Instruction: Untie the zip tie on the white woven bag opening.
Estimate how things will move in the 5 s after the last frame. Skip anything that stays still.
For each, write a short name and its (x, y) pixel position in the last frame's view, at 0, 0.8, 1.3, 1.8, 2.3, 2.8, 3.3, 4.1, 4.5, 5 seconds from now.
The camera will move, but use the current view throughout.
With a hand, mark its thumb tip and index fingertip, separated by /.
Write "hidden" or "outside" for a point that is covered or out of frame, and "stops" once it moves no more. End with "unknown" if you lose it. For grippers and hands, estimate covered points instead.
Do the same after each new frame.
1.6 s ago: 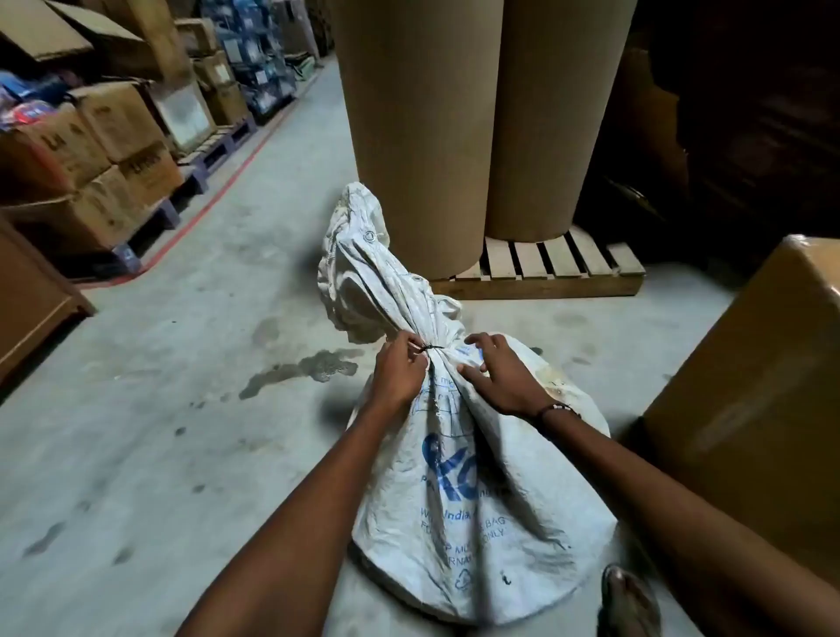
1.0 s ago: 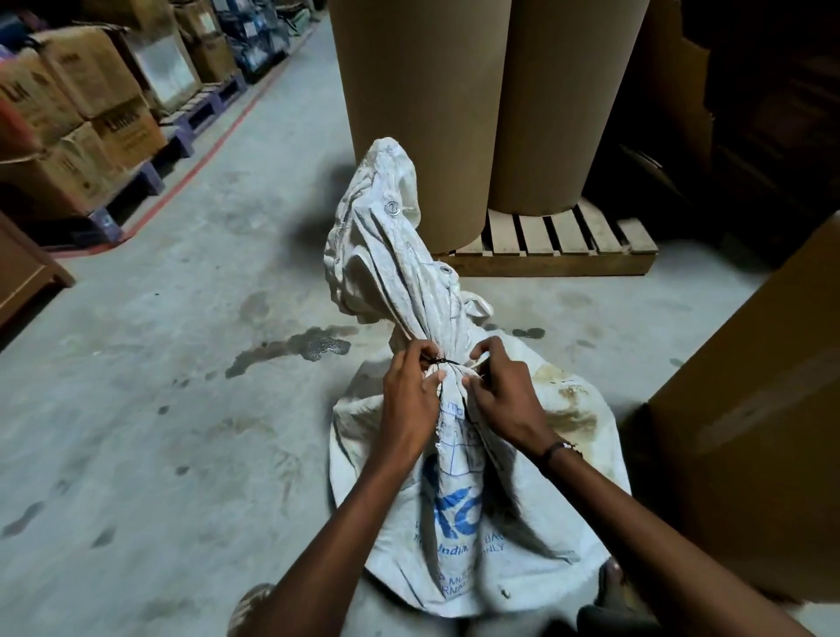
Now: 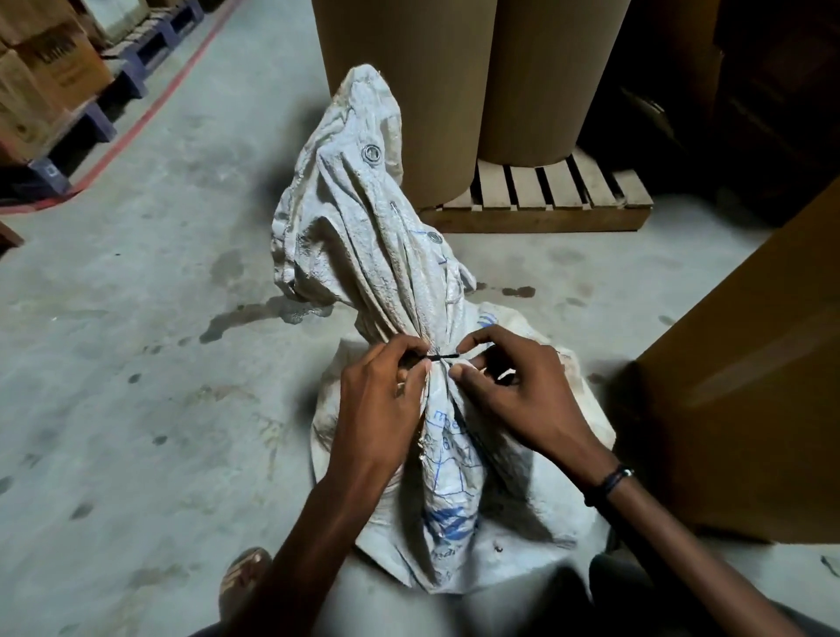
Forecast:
white woven bag: (440, 374) (441, 382) (434, 391) (448, 377) (460, 364) (447, 372) (452, 374) (461, 378) (469, 380) (457, 379)
black zip tie: (442, 356) (442, 366) (426, 368) (456, 352) (463, 349) (455, 356) (453, 354) (459, 358) (459, 361) (453, 356)
left hand: (423, 364)/(427, 352) (431, 382)/(417, 360) (390, 333)/(394, 358) (415, 327)/(450, 329) (430, 373)/(431, 359) (429, 349)/(418, 371) (433, 357)/(434, 336) (447, 363)/(448, 357) (453, 376)/(445, 369) (442, 361)/(447, 365)
right hand: (456, 368)/(464, 356) (461, 375)/(470, 337) (453, 372)/(470, 347) (454, 303)/(460, 322) (485, 320)/(471, 341) (465, 306)/(476, 322) (474, 358)/(475, 344) (476, 356)/(475, 352) (471, 360)/(470, 354) (468, 355)/(462, 350)

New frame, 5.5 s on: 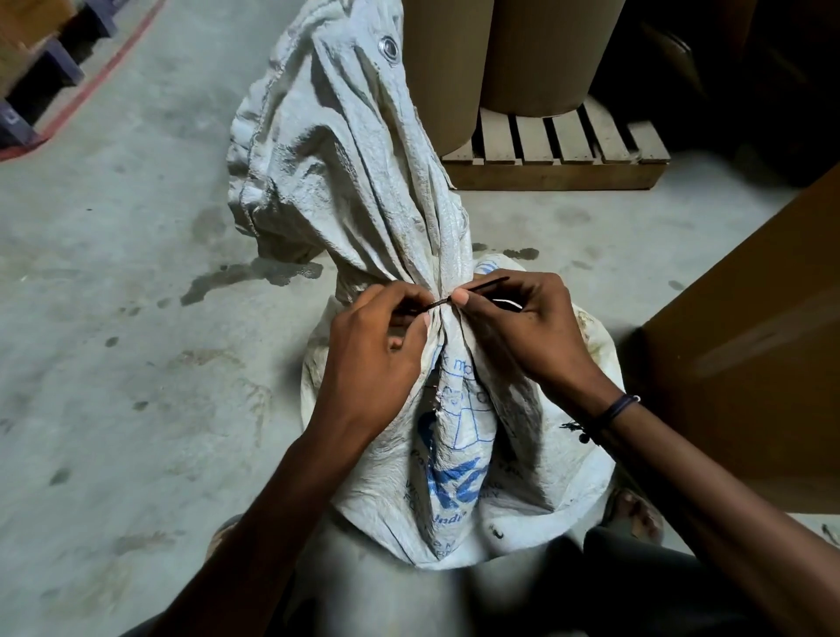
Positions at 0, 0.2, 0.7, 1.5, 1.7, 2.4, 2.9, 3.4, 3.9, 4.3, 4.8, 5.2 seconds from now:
white woven bag: (444, 328) (451, 332) (467, 332) (469, 335) (468, 337) (461, 326) (459, 315) (463, 321) (457, 325) (454, 322) stops
black zip tie: (446, 299) (452, 295) (471, 300) (465, 301) (464, 300) (457, 292) (462, 288) (462, 291) (456, 296) (457, 293) (450, 296) (450, 293)
left hand: (424, 315)/(431, 301) (438, 308)/(438, 296) (462, 303)/(458, 292) (460, 307)/(451, 303) (457, 307)/(451, 306) (451, 296)/(450, 293) (452, 295)/(447, 294) (459, 302)/(451, 288) (449, 302)/(446, 303) (453, 299)/(450, 298) (442, 299)/(441, 306) (443, 294)/(445, 299)
right hand: (459, 295)/(458, 300) (465, 294)/(464, 295) (484, 297)/(480, 300) (478, 301)/(480, 303) (477, 302)/(475, 303) (466, 298)/(464, 290) (469, 291)/(464, 290) (470, 293)/(465, 292) (465, 298)/(461, 298) stops

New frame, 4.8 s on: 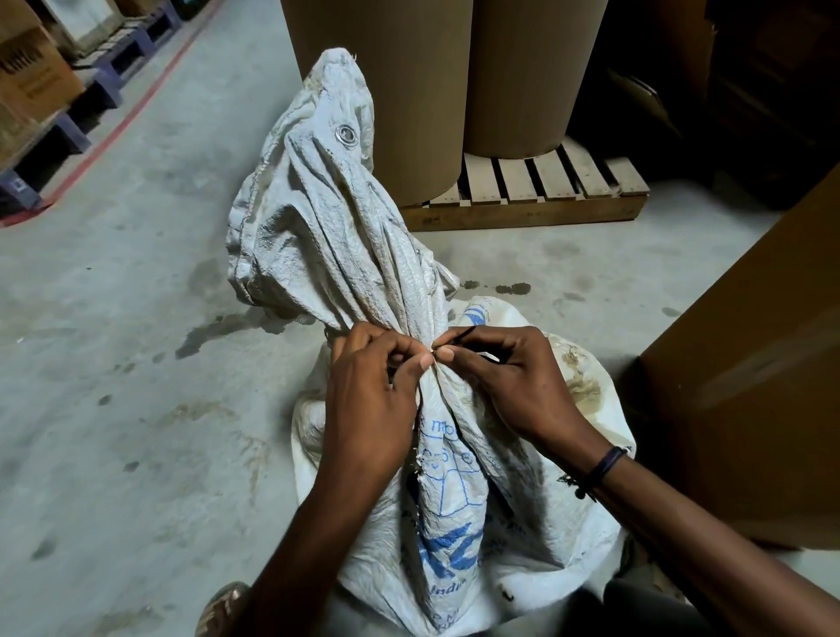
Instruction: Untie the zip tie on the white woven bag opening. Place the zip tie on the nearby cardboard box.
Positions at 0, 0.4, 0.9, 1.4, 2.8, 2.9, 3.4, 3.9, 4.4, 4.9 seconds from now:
white woven bag: (433, 381) (433, 375) (435, 373) (433, 377) (423, 391) (423, 391) (429, 407) (433, 396) stops
black zip tie: (434, 349) (435, 346) (434, 344) (437, 347) (482, 320) (485, 319) (502, 307) (557, 425) (528, 504) (726, 428)
left hand: (426, 353)/(425, 360) (427, 349)/(428, 353) (435, 346)/(431, 352) (433, 347)/(432, 352) (290, 336)/(308, 352) (293, 336)/(314, 355) (385, 367)/(387, 379) outside outside outside
right hand: (444, 351)/(439, 351) (446, 348)/(441, 347) (447, 346)/(444, 345) (445, 349)/(442, 347) (505, 296)/(490, 300) (516, 291)/(500, 295) (603, 286)/(577, 287) (720, 549)/(695, 556) outside outside

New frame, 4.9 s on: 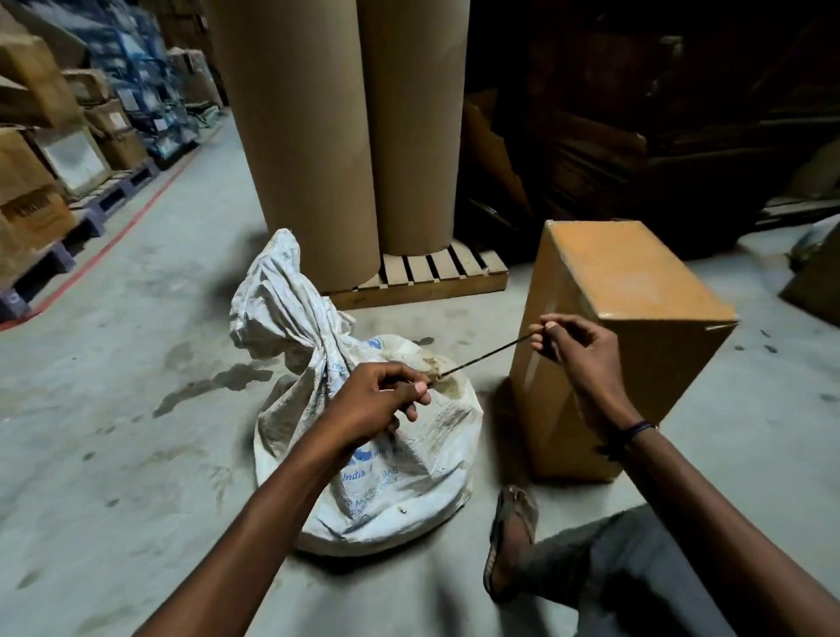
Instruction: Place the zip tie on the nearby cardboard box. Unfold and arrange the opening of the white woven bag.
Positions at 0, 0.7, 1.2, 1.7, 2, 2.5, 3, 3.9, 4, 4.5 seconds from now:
white woven bag: (344, 401) (344, 401) (344, 401) (344, 401) (344, 401) (344, 401) (344, 401) (344, 383) (341, 385) (336, 403)
black zip tie: (479, 359) (618, 273) (624, 277) (619, 271) stops
left hand: (420, 385)/(427, 387) (593, 263)/(600, 254) (602, 265)/(614, 259) (586, 249)/(592, 249) (460, 318)/(467, 316) (283, 394)/(291, 389) (303, 329)/(281, 316) (300, 330)/(295, 331) (274, 307)/(260, 317) (278, 278)/(262, 265)
right hand: (554, 326)/(544, 319) (689, 278)/(691, 269) (675, 294)/(671, 292) (670, 282)/(676, 274) (553, 313)/(555, 303) (395, 374)/(394, 362) (328, 337)/(338, 324) (294, 295)/(301, 292) (296, 301)/(308, 300) (314, 289)/(319, 278)

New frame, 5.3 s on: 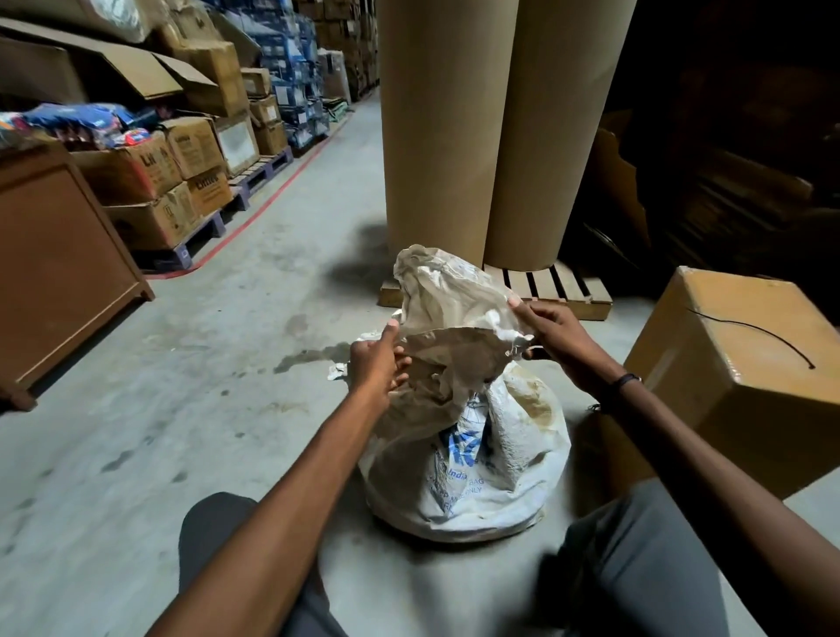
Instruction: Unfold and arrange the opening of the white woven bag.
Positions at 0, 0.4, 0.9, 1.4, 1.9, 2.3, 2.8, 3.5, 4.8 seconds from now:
white woven bag: (459, 407) (468, 401) (465, 393) (481, 396) (482, 405) (481, 419) (485, 416) (483, 428) (485, 411)
left hand: (397, 320)/(392, 338) (455, 399)/(445, 381) (497, 435)/(456, 392) (495, 437)/(496, 393) (479, 430)/(475, 420) (455, 376)/(455, 361) (491, 364)/(495, 311) (494, 384)/(468, 332) (433, 372)/(421, 358)
right hand: (508, 298)/(512, 330) (550, 322)/(568, 343) (512, 374)/(499, 326) (547, 404)/(550, 358) (550, 379)/(568, 359) (585, 392)/(574, 387) (589, 404)/(582, 398) (530, 357)/(529, 333) (571, 352)/(572, 347)

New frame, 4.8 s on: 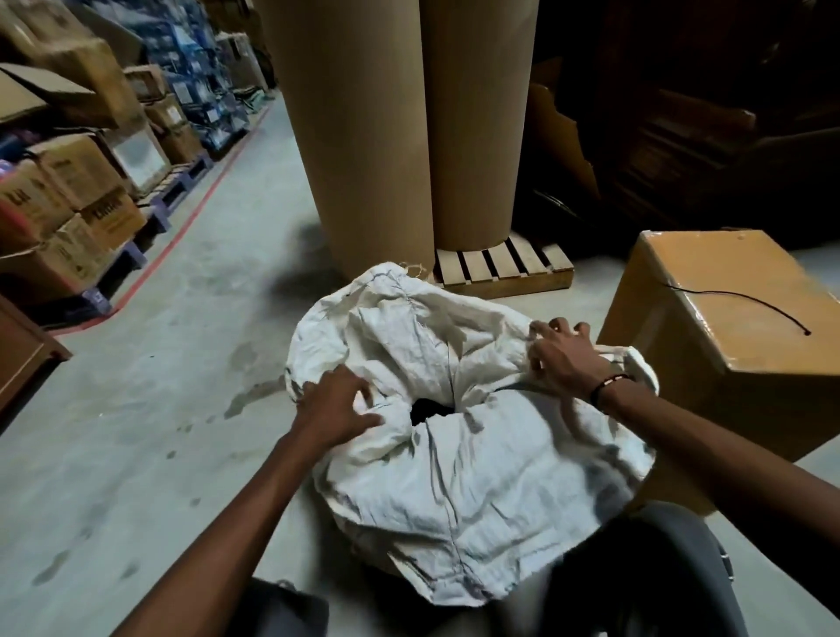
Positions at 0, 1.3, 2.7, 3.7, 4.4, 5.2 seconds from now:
white woven bag: (459, 433) (444, 420) (430, 429) (432, 426) (437, 445) (455, 450)
left hand: (384, 426)/(367, 410) (419, 339)/(414, 349) (408, 395)/(380, 345) (397, 327)/(370, 314) (411, 420)/(392, 436) (329, 392)/(324, 423)
right hand: (542, 364)/(542, 356) (476, 428)/(471, 421) (456, 355)/(472, 341) (490, 352)/(501, 363) (452, 401)/(481, 418) (541, 358)/(541, 381)

